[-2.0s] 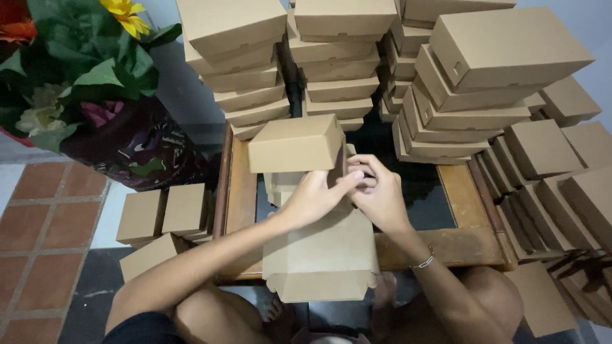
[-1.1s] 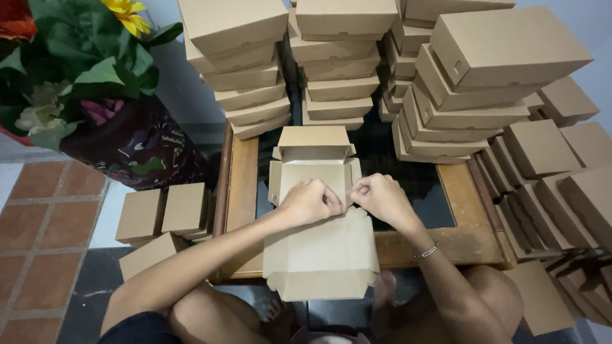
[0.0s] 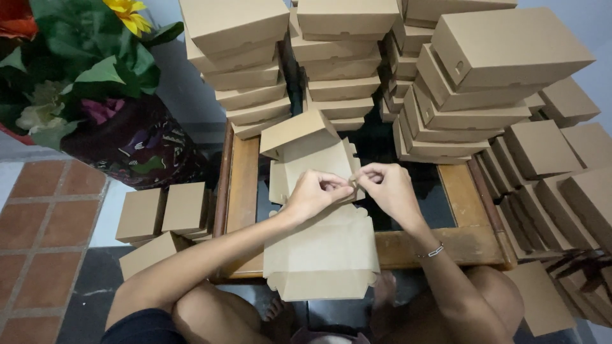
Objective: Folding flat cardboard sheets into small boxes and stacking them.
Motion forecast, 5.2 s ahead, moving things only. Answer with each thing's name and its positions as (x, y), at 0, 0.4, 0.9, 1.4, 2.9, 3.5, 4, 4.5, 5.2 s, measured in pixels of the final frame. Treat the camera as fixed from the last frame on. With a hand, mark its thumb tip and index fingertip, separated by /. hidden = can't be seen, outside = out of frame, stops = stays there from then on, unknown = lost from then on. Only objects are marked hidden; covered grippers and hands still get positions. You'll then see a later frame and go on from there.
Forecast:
brown cardboard folding box: (311, 158) (308, 156) (304, 163) (304, 162) (308, 173) (312, 170) (310, 169) stops
left hand: (351, 194)/(350, 187) (353, 183)/(352, 174) (355, 173)/(351, 169) (350, 173)/(351, 171) (358, 174)/(359, 166) (359, 173)/(360, 164) (356, 173)/(358, 164) (354, 173)/(356, 165) (352, 173)/(354, 169)
right hand: (360, 182)/(354, 177) (363, 166)/(359, 164) (363, 164)/(359, 161) (362, 164)/(359, 161) (363, 164)/(362, 163) (363, 164)/(362, 161) (360, 160)/(359, 157) (360, 161)/(359, 161) (358, 164)/(356, 164)

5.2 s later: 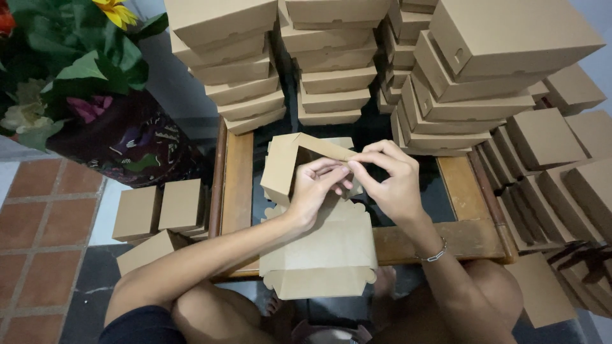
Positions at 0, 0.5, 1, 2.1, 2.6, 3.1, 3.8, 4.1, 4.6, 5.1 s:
brown cardboard folding box: (301, 166) (298, 168) (298, 168) (308, 183) (308, 183) (306, 183) (304, 165) (310, 170) (312, 168) (310, 165)
left hand: (348, 169)/(350, 164) (351, 170)/(349, 160) (342, 168)/(345, 165) (335, 236)/(348, 204) (331, 238)/(331, 229) (330, 230)/(327, 229) (344, 170)/(346, 163) (345, 168)/(349, 164) (358, 174)/(350, 161) (342, 166)/(339, 161)
right hand: (353, 160)/(351, 161) (353, 163)/(350, 166) (346, 170)/(344, 166) (344, 166)/(341, 165) (344, 170)/(339, 175) (335, 167)/(340, 161) (353, 171)/(364, 165) (343, 176)/(356, 167) (351, 168)/(355, 162) (357, 168)/(357, 160)

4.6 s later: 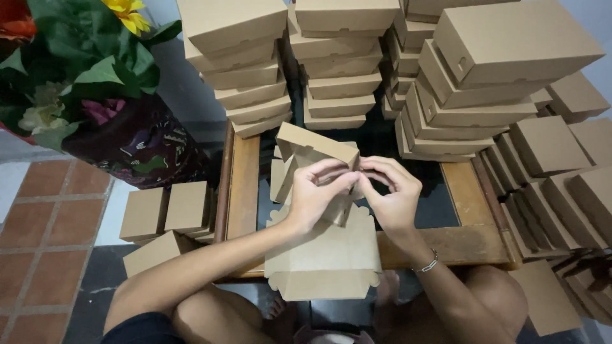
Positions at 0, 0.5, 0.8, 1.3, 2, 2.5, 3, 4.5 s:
left hand: (364, 176)/(356, 164) (348, 169)/(345, 164) (348, 172)/(347, 167) (345, 172)/(346, 168) (345, 172)/(346, 169) (344, 172)/(344, 166) stops
right hand: (356, 171)/(361, 165) (363, 171)/(362, 164) (360, 172)/(360, 165) (359, 171)/(358, 165) (358, 171)/(359, 165) (355, 172)/(355, 165) (353, 172)/(352, 165) (353, 174)/(350, 170)

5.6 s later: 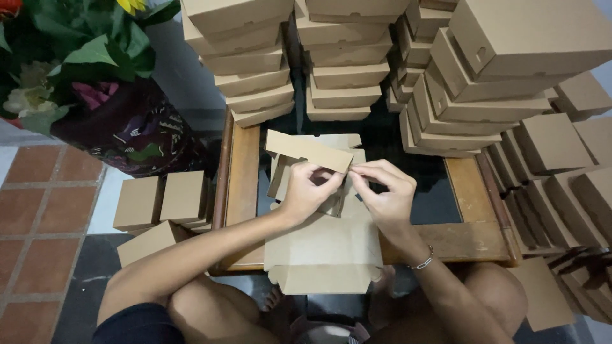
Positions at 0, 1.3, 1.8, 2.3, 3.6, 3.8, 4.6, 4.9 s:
brown cardboard folding box: (309, 167) (309, 166) (311, 166) (356, 203) (359, 193) stops
left hand: (342, 174)/(344, 164) (340, 176)/(345, 170) (346, 173)/(349, 169) (360, 184)/(366, 156) (307, 178)/(314, 177) (307, 179)/(310, 180) (306, 179)/(303, 184) (307, 181)/(305, 185)
right hand: (353, 170)/(351, 168) (347, 177)/(346, 175) (351, 172)/(351, 169) (360, 144)/(357, 141) (315, 182)/(311, 186) (313, 178)/(310, 181) (316, 186)/(313, 186) (313, 185)/(311, 187)

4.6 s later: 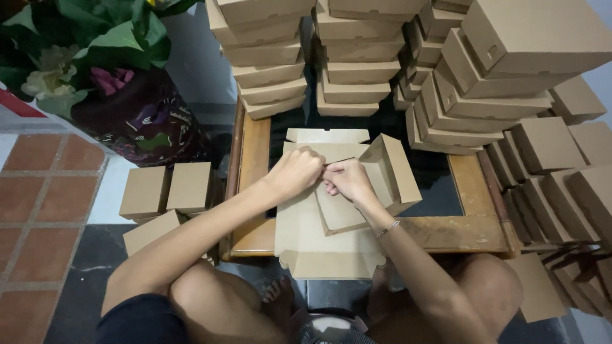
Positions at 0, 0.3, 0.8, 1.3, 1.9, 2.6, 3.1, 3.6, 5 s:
brown cardboard folding box: (367, 184) (368, 184) (367, 185) (364, 183) (366, 187) (365, 186) (363, 184) (358, 173) (361, 162)
left hand: (316, 169)/(313, 174) (317, 171)/(315, 175) (314, 170)/(313, 168) (312, 174)/(312, 173) (311, 173)/(308, 175) (311, 169)/(308, 169) (309, 171)/(309, 168) (308, 171)/(309, 165) (338, 207)/(357, 134)
right hand: (325, 177)/(322, 177) (323, 175)/(321, 177) (326, 200)/(324, 197) (325, 192)/(322, 191) (320, 178)/(324, 173) (320, 193)/(317, 191) (318, 200)/(318, 194) (326, 234)/(327, 203) (378, 202)/(408, 125)

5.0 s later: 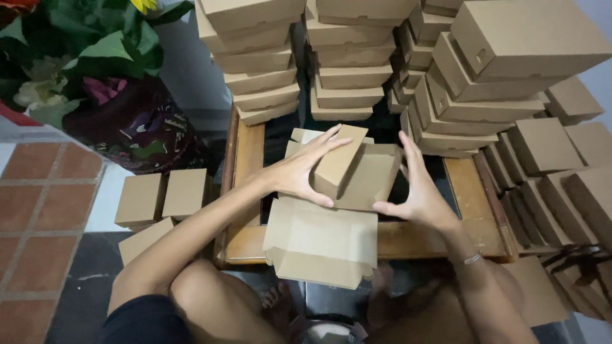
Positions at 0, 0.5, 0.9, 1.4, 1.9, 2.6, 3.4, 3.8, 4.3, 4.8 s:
brown cardboard folding box: (354, 169) (352, 167) (373, 171) (378, 182) (376, 183) (379, 184) (382, 189) (384, 192) (386, 195) (387, 197)
left hand: (331, 215)/(350, 141) (339, 200)/(350, 148) (353, 179)/(351, 135) (373, 206)/(372, 154) (373, 202)/(371, 162) (375, 200)/(385, 175) (381, 212)/(386, 193) (393, 225)/(386, 185) (393, 231)/(385, 193) (386, 210)/(375, 152)
right hand: (372, 210)/(401, 131) (378, 165)/(397, 126) (446, 207)/(416, 128) (402, 212)/(399, 135) (398, 217)/(401, 137) (405, 220)/(404, 136) (409, 230)/(410, 138) (417, 231)/(406, 140) (422, 233)/(404, 141) (432, 218)/(390, 145)

